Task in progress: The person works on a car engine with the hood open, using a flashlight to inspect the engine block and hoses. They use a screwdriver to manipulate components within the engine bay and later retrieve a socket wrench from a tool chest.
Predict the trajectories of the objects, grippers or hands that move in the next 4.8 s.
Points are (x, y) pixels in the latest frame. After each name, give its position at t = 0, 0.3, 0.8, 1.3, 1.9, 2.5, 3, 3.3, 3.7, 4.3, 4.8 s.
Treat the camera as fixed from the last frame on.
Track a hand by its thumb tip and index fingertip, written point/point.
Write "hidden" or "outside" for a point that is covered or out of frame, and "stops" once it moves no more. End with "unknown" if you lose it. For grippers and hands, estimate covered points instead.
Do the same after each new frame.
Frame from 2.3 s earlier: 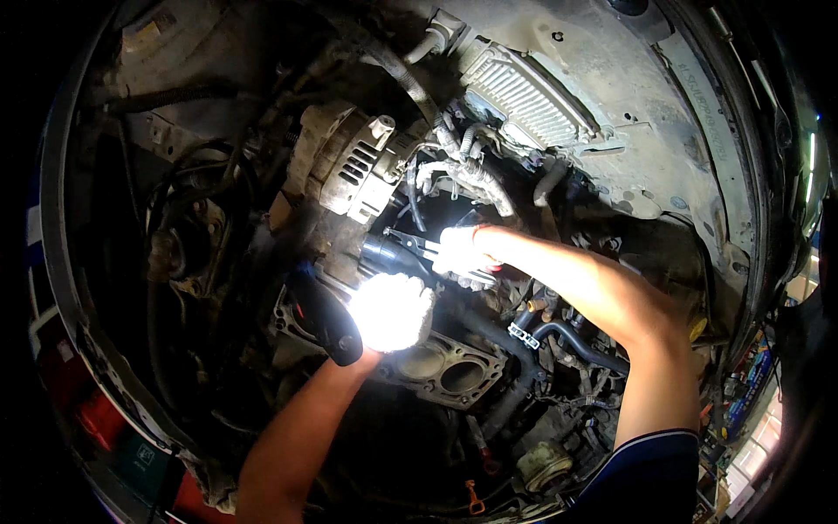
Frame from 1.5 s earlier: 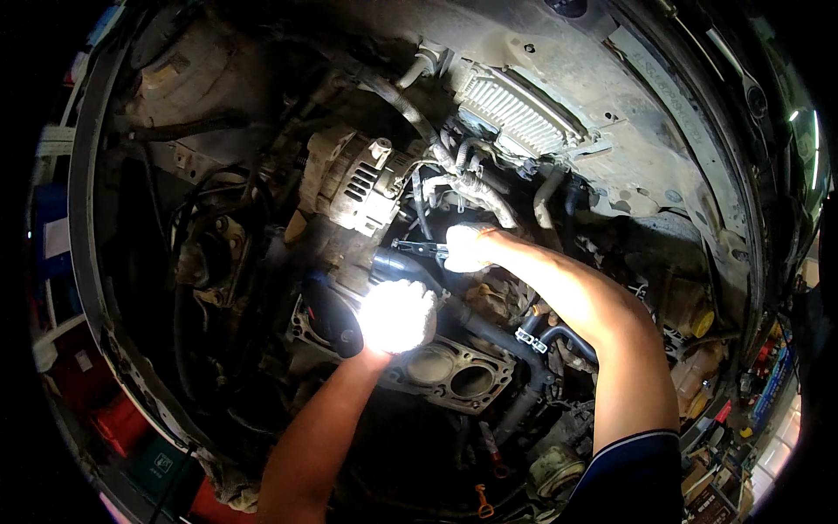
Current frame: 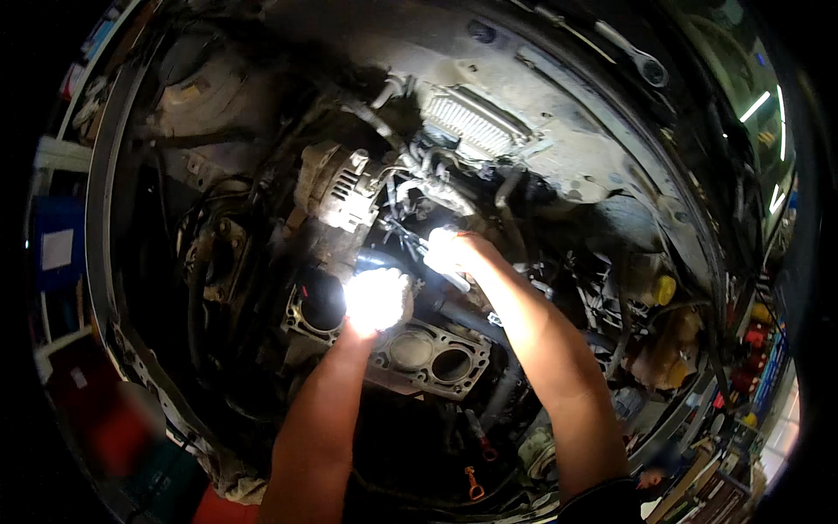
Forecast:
metal pliers with red grip: (427, 252) (449, 243) (427, 234) (425, 247) (423, 249) (424, 246) (432, 242) (420, 246) (415, 241) (420, 252) (420, 248)
left hand: (402, 290)/(398, 291) (400, 285)/(395, 285) (411, 289)/(406, 290) (408, 291)/(405, 292) (408, 286)/(404, 293) (406, 289)/(405, 290) (423, 286)/(419, 290) (405, 289)/(403, 292) stops
right hand: (443, 265)/(446, 270) (457, 268)/(460, 269) (431, 241)/(434, 240) (430, 250)/(437, 245) (436, 251)/(442, 249) (432, 252)/(435, 244) (438, 236)/(439, 239) (427, 252)/(435, 246) (429, 241)/(434, 239) (429, 255)/(436, 253) (431, 253)/(436, 248)

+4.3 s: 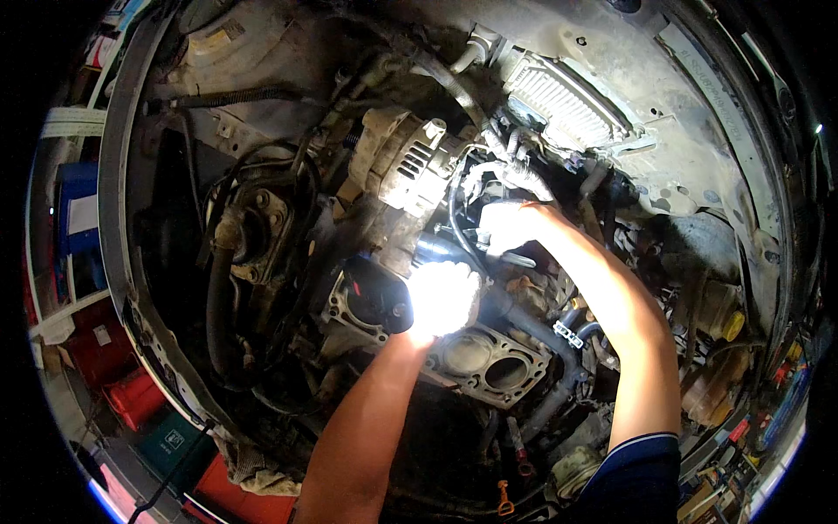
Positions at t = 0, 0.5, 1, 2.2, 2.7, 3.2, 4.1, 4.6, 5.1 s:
metal pliers with red grip: (484, 244) (483, 238) (481, 240) (477, 253) (469, 248) (487, 266) hidden hidden hidden
left hand: (470, 283)/(467, 285) (470, 282)/(467, 288) (467, 282)/(461, 286) (465, 294)/(457, 273) (450, 279)/(442, 260) (408, 248)/(405, 238) (422, 243)/(417, 233) (410, 242)/(410, 225) (411, 244)/(411, 224)
right hand: (494, 248)/(501, 246) (495, 245)/(500, 240) (484, 253)/(493, 241) (484, 264)/(497, 263) (481, 267)/(493, 265) (480, 263)/(485, 258) (481, 241)/(482, 238) (484, 249)/(480, 246) (477, 253)/(471, 248)

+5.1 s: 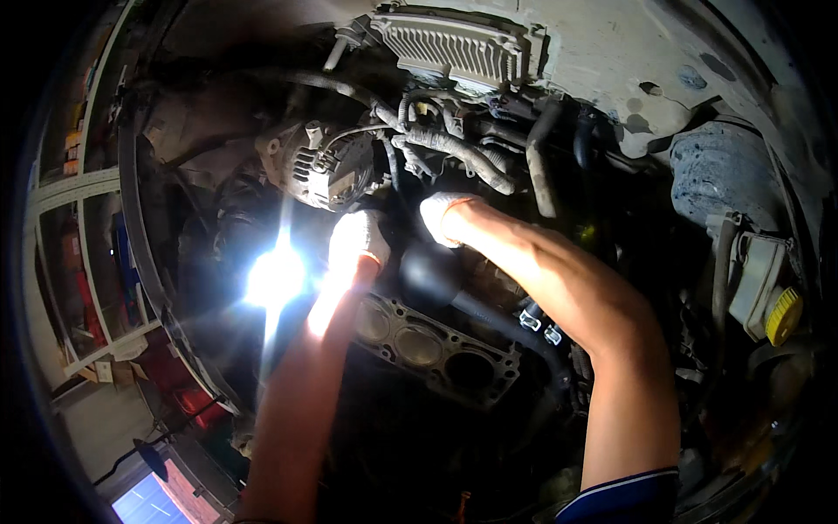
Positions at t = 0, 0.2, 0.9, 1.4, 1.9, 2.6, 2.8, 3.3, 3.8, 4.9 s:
metal pliers with red grip: hidden hidden (441, 216) (472, 239) (476, 244) (450, 219) (456, 219) (461, 226) (452, 230) (442, 216)
left hand: (373, 240)/(375, 221) (361, 251)/(360, 234) (392, 301)/(386, 288) (394, 299)/(386, 293) (394, 294)/(388, 287) (392, 296)/(384, 290) (391, 294)/(385, 289) (394, 295)/(387, 290) (390, 296)/(384, 289) (396, 297)/(391, 283)
right hand: (454, 238)/(450, 234) (444, 239)/(439, 234) (447, 230)/(464, 215) (459, 239)/(473, 236) (473, 239)/(484, 236) (458, 230)/(467, 213) (461, 230)/(472, 218) (478, 232)/(485, 227) (462, 230)/(473, 232) (461, 219)/(466, 215)

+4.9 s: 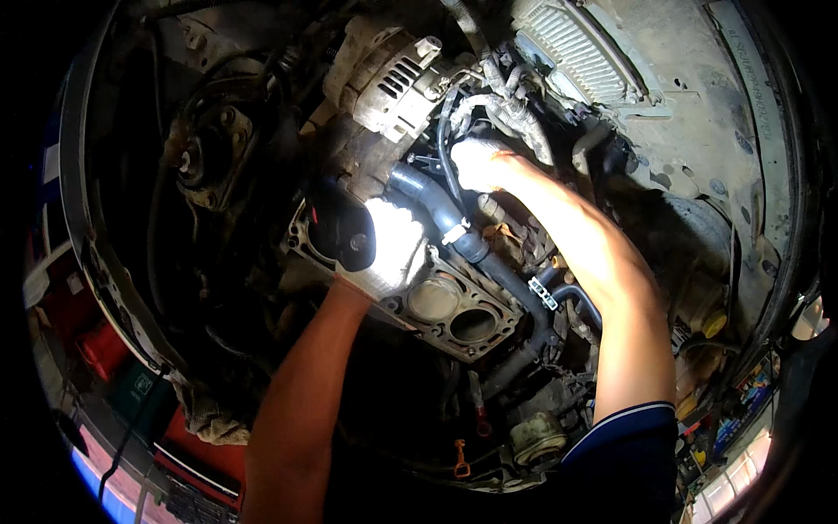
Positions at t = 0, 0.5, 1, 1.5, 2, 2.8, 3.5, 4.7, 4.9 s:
metal pliers with red grip: (448, 168) (445, 173) (443, 169) (438, 170) (445, 170) (495, 195) (550, 254) outside (357, 518)
left hand: (419, 243)/(418, 229) (417, 245)/(413, 236) (416, 242)/(415, 234) (412, 243)/(409, 237) (419, 241)/(413, 235) (413, 240)/(408, 236) (426, 228)/(418, 217) (341, 428)/(343, 408) (342, 428)/(344, 409)
right hand: (467, 178)/(471, 174) (459, 186)/(468, 183) (468, 178)/(467, 175) (464, 179)/(465, 179) (471, 180)/(473, 179) (488, 187)/(498, 188) (529, 275)/(534, 268) outside/(343, 523) (325, 516)/(322, 514)

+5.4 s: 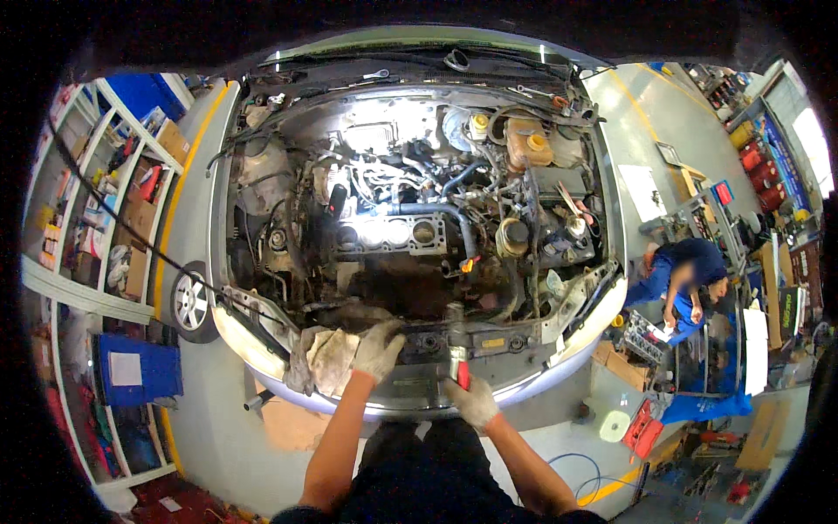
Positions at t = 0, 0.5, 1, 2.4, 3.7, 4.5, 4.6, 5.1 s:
metal pliers with red grip: (458, 354) (378, 277) (364, 226) (362, 228) (355, 230) (362, 217) (362, 216) (364, 210)
left hand: (402, 337)/(394, 323) (361, 271)/(357, 271) (355, 205)/(352, 207) (367, 194)/(364, 194) (368, 197)/(363, 198) (355, 222)/(362, 190) (354, 219)/(360, 193) (364, 213)/(371, 195)
right hand: (448, 381)/(457, 393) (367, 293)/(370, 300) (357, 230)/(351, 245) (360, 226)/(351, 236) (353, 227)/(345, 235) (368, 214)/(345, 210) (371, 208)/(352, 199) (368, 200)/(362, 196)

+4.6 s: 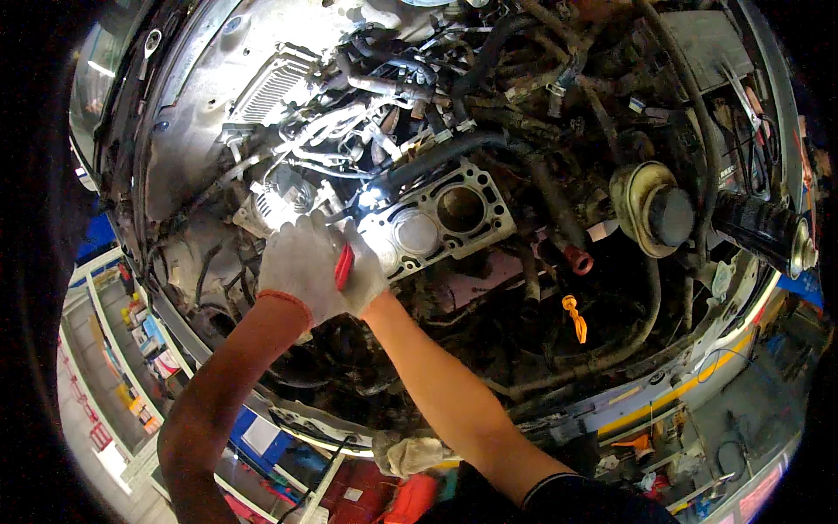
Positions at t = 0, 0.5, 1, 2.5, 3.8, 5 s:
metal pliers with red grip: (346, 254) (341, 247) (352, 238) (346, 236) (367, 243) (386, 247)
left hand: (336, 286)/(313, 230) (341, 274)/(331, 228) (358, 259)/(350, 218) (339, 265)/(328, 191) (475, 421)/(457, 406) (493, 432)/(479, 419)
right hand: (354, 218)/(314, 227) (342, 205)/(326, 209) (359, 193)/(349, 202) (358, 188)/(337, 182) (371, 202)/(352, 207) (394, 220)/(378, 225)

